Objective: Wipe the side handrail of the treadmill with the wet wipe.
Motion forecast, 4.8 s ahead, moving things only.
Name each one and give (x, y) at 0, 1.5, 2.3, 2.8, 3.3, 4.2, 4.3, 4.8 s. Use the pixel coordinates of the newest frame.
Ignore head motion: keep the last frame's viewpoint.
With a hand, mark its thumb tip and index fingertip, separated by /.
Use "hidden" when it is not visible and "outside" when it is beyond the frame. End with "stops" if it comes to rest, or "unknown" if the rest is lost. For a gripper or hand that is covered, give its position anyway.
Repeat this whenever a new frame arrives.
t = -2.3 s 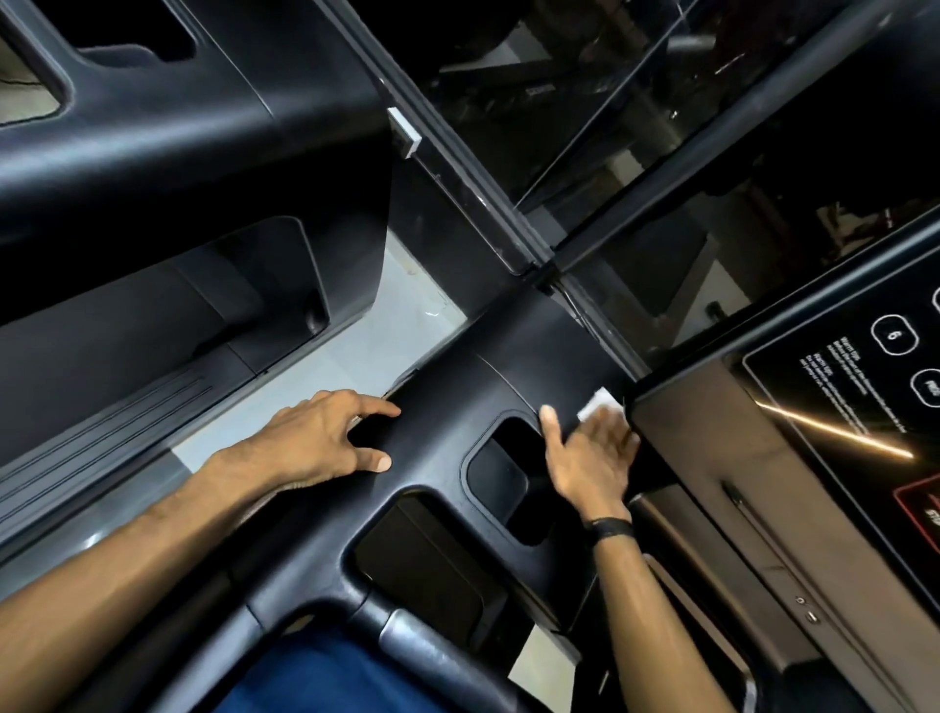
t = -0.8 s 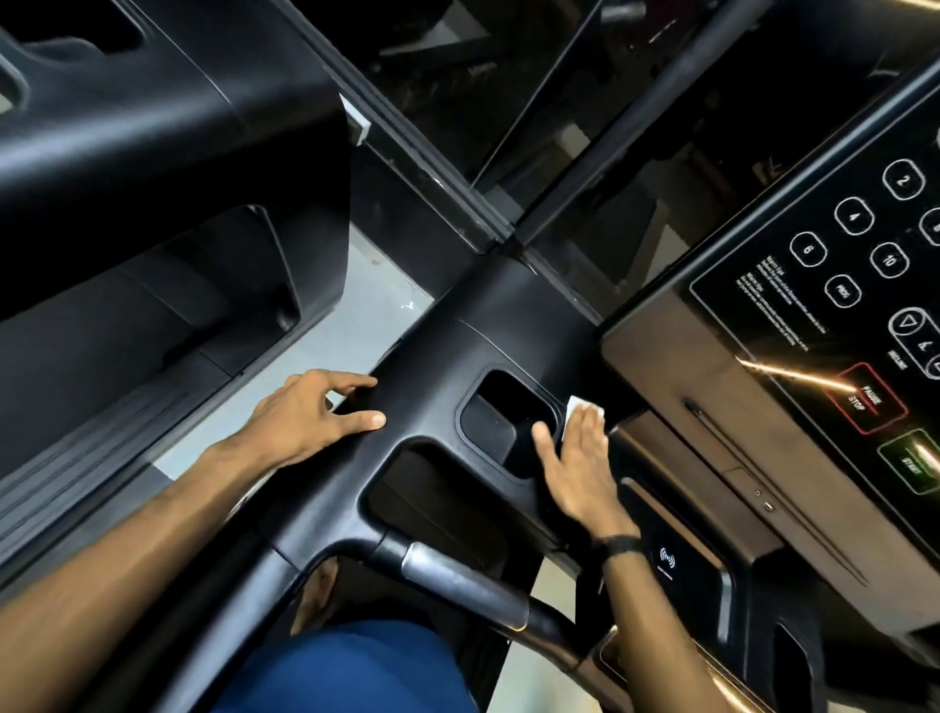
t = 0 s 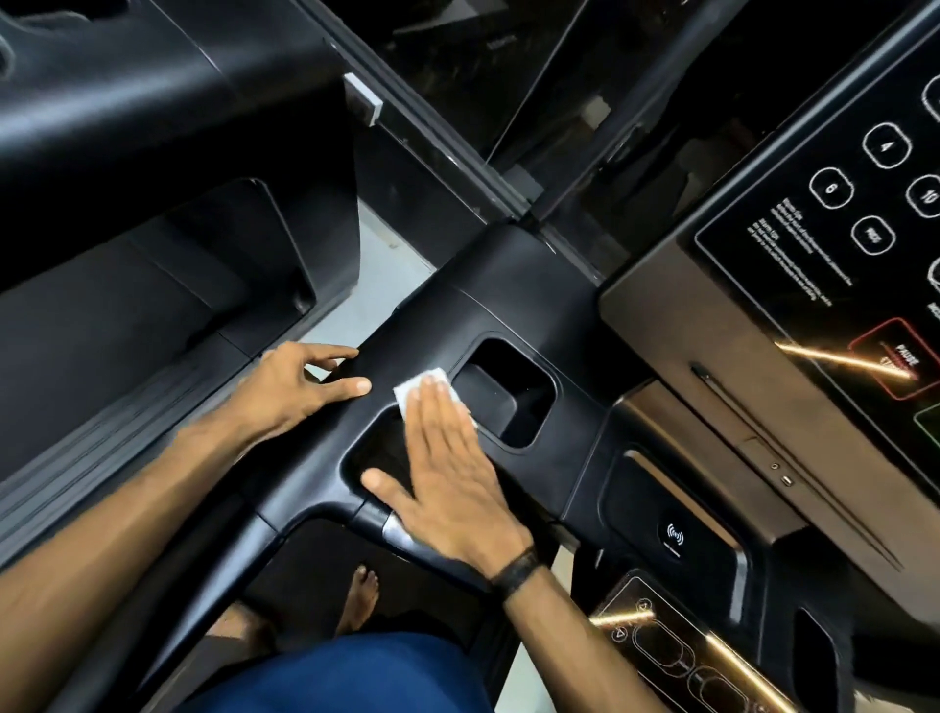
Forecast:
white wet wipe: (425, 393) (434, 413) (372, 338) (458, 429) (463, 417) (471, 398) (472, 395) (489, 406)
left hand: (384, 386)/(365, 354) (326, 349)/(321, 395) (228, 345)/(259, 384) (372, 327)/(364, 344) (401, 345)/(367, 349) stops
right hand: (372, 470)/(417, 387) (434, 510)/(421, 416) (348, 345)/(381, 350) (441, 515)/(459, 436) (421, 379)/(449, 426) (461, 391)/(434, 419) (458, 386)/(437, 392) (452, 415)/(494, 459)

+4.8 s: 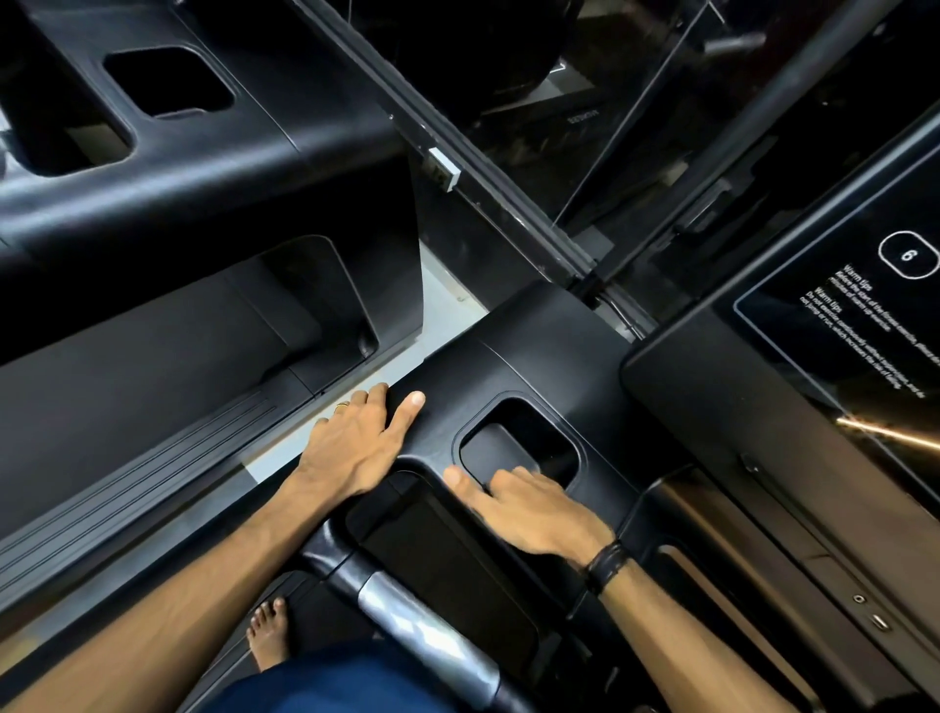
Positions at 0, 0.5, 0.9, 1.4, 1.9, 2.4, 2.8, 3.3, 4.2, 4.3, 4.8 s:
white wet wipe: (494, 471) (512, 487) (528, 487) (552, 467) (556, 460) (465, 452) (481, 416) (470, 490) (444, 508) (506, 583) (596, 588)
left hand: (417, 395)/(386, 394) (416, 395)/(387, 395) (416, 396)/(386, 396) (416, 395)/(386, 391) (414, 392)/(387, 399) (414, 393)/(385, 393) (414, 393)/(386, 393) (413, 392)/(385, 399) (414, 398)/(384, 404) (413, 398)/(383, 403) (437, 439)/(422, 397)
right hand: (448, 476)/(499, 531) (461, 512)/(528, 541) (517, 521)/(533, 516) (535, 496)/(558, 483) (550, 507)/(558, 467) (455, 450)/(472, 463) (470, 387)/(461, 407) (463, 502)/(467, 494) (472, 517)/(467, 510) (523, 564)/(520, 560) (609, 595)/(593, 599)

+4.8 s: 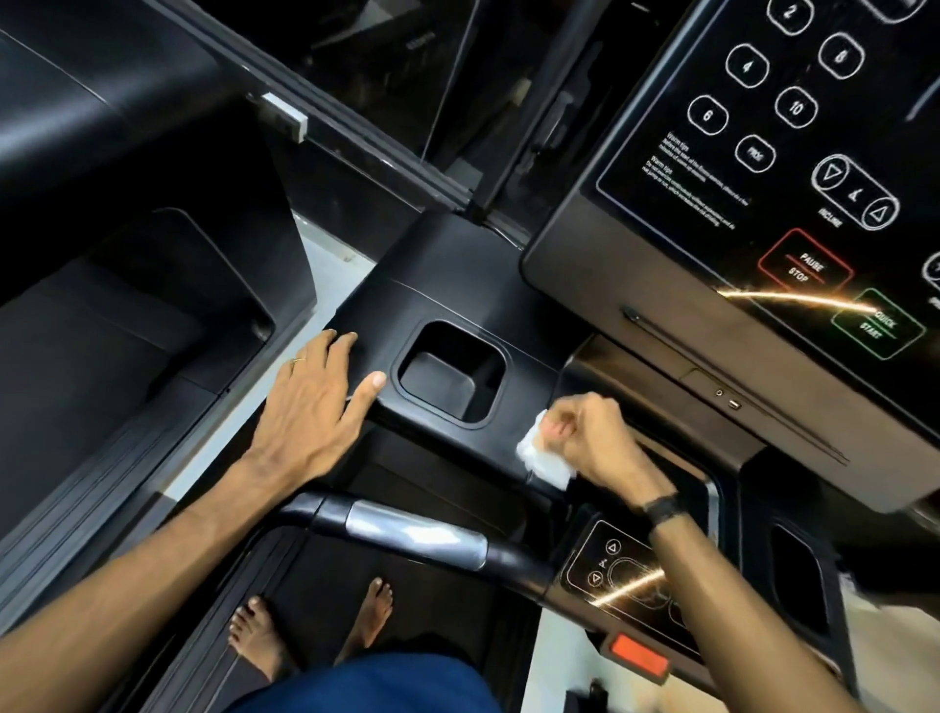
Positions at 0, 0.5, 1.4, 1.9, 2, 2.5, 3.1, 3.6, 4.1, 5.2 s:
white wet wipe: (543, 453) (555, 443) (700, 428) (618, 396) (585, 410) (597, 479) (546, 491) (728, 568) (612, 449) (587, 430)
left hand: (376, 372)/(348, 342) (435, 393)/(418, 372) (579, 400)/(553, 389) (571, 386)/(543, 405) (570, 382)/(545, 400) (576, 376)/(550, 392) (574, 383)/(546, 397) (592, 382)/(559, 394) stops
right hand: (554, 455)/(543, 460) (570, 425)/(556, 434) (704, 488)/(697, 421) (604, 424)/(592, 395) (597, 436)/(565, 416) (619, 468)/(577, 477) (546, 490)/(556, 482) (722, 576)/(739, 571) (630, 455)/(614, 456) (612, 434)/(604, 438)

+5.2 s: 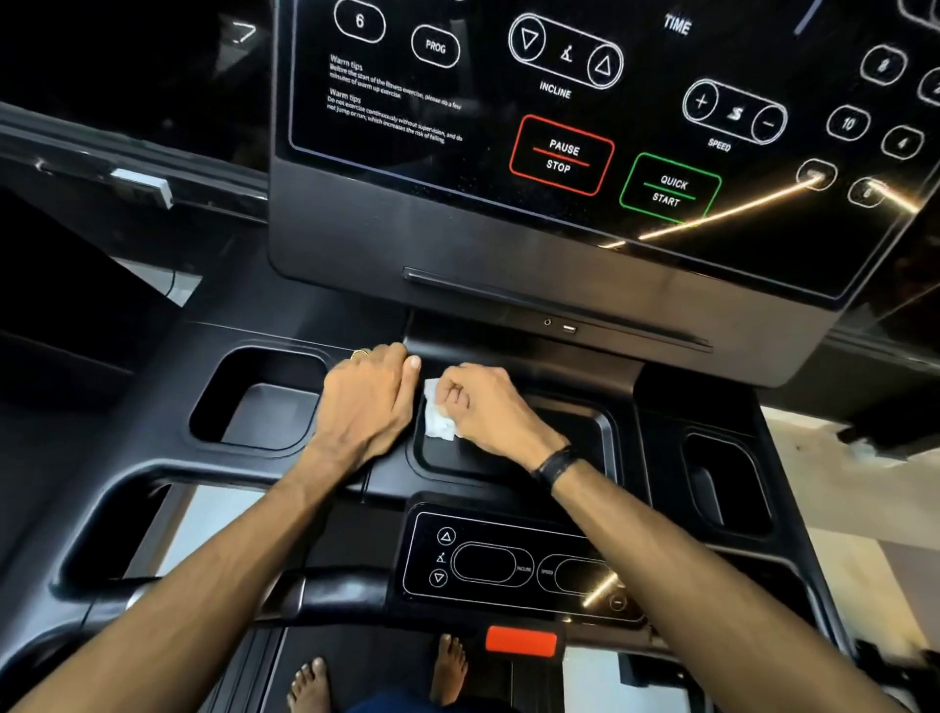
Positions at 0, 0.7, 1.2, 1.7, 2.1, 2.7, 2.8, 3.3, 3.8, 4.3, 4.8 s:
white wet wipe: (438, 410) (507, 472) (553, 479) (491, 353) (441, 332) (637, 411) (634, 443) (603, 490) (645, 441) (657, 473) (672, 517)
left hand: (411, 354)/(395, 378) (417, 356)/(396, 378) (413, 356)/(395, 379) (410, 355)/(395, 377) (411, 356)/(396, 376) (436, 378)/(411, 391) (444, 384)/(417, 396) (467, 390)/(437, 406) (558, 431)/(496, 421) (626, 468)/(549, 441) (626, 481)/(606, 419)
right hand: (469, 405)/(455, 412) (503, 459)/(502, 467) (565, 470)/(560, 474) (508, 382)/(487, 363) (454, 404)/(444, 346) (623, 459)/(612, 423) (632, 494)/(614, 466) (606, 507)/(607, 498) (657, 453)/(648, 453) (673, 506)/(652, 476) (676, 555)/(657, 515)

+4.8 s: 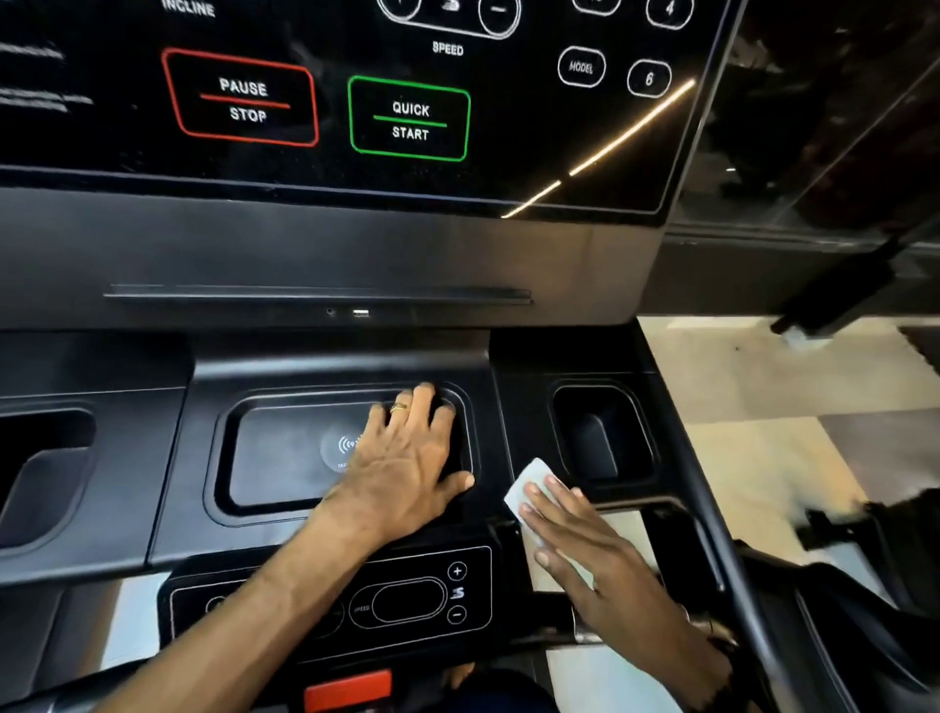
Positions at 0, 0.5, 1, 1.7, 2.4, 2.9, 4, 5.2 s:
white wet wipe: (532, 492) (504, 396) (517, 518) (594, 512) (589, 522) (683, 514) hidden hidden
left hand: (477, 466)/(454, 400) (478, 465)/(461, 391) (481, 469)/(468, 392) (491, 478)/(503, 400) (544, 507)/(522, 370) (546, 513)/(513, 371) (589, 478)/(531, 346) (575, 424)/(530, 352)
right hand: (536, 535)/(518, 493) (494, 433)/(495, 384) (542, 527)/(500, 502) (593, 524)/(599, 497) (592, 535)/(634, 485) (670, 508)/(722, 480) (692, 425)/(679, 435) (656, 360)/(653, 357)

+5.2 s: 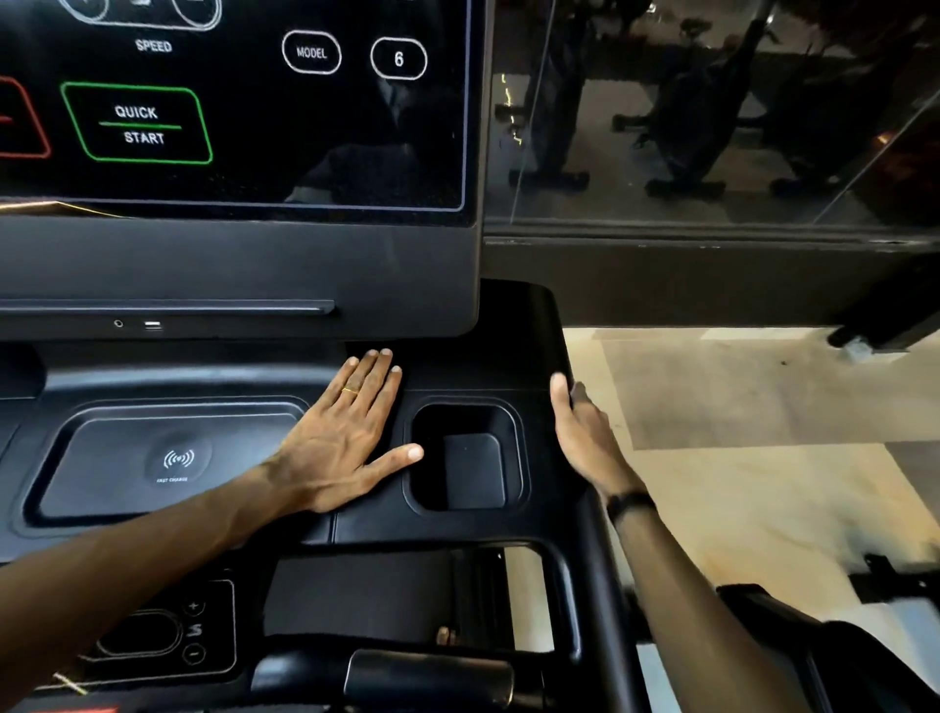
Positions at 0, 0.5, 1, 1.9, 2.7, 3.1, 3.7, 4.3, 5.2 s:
white wet wipe: hidden hidden (511, 361) (390, 373) (513, 456) (483, 438) (460, 469) (433, 505) (449, 418)
left hand: (419, 444)/(393, 364) (419, 439)/(395, 360) (414, 430)/(397, 360) (382, 410)/(368, 407) (371, 394)/(358, 408) (371, 393)/(357, 405) (371, 387)/(357, 402) stops
right hand: (547, 374)/(566, 371) (535, 364)/(566, 370) (480, 399)/(507, 354) (363, 448)/(378, 386) (498, 534)/(503, 474) (468, 475)/(508, 464) (416, 520)/(465, 519) (398, 490)/(432, 509) (521, 358)/(480, 370)

